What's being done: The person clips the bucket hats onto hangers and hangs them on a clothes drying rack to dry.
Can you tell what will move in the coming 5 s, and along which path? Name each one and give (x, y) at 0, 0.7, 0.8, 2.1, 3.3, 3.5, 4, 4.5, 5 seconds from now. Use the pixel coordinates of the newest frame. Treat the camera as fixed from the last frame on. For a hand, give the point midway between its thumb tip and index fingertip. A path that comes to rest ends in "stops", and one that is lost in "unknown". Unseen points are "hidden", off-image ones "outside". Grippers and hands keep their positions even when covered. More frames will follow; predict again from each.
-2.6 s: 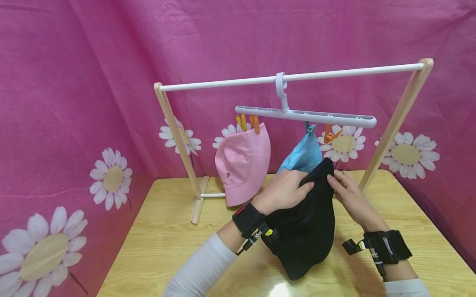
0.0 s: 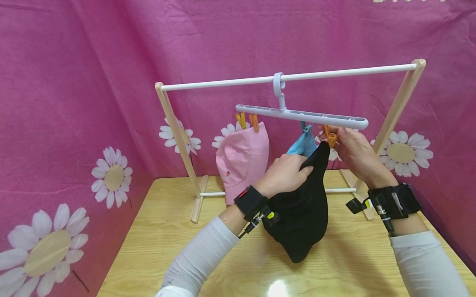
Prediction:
black bucket hat: (300, 208) (300, 209) (300, 209) (294, 207) (296, 199) (298, 201) stops
left hand: (310, 170) (312, 170) (312, 171) (309, 169) (307, 169) (309, 164) (319, 146) stops
right hand: (328, 129) (324, 130) (323, 131) (317, 135) (321, 141) stops

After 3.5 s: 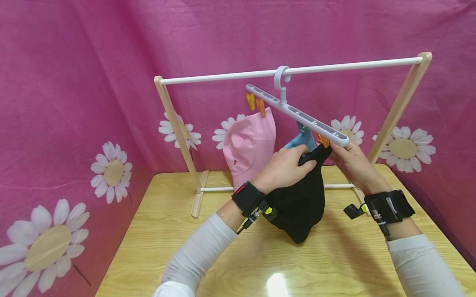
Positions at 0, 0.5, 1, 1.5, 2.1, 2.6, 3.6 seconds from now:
black bucket hat: (300, 196) (301, 195) (301, 195) (302, 195) (308, 191) (318, 191) (327, 173)
left hand: (312, 160) (322, 141) (322, 139) (323, 139) (313, 157) (310, 168) (326, 159)
right hand: (326, 137) (326, 138) (324, 137) (325, 139) (334, 133) (336, 134) (335, 156)

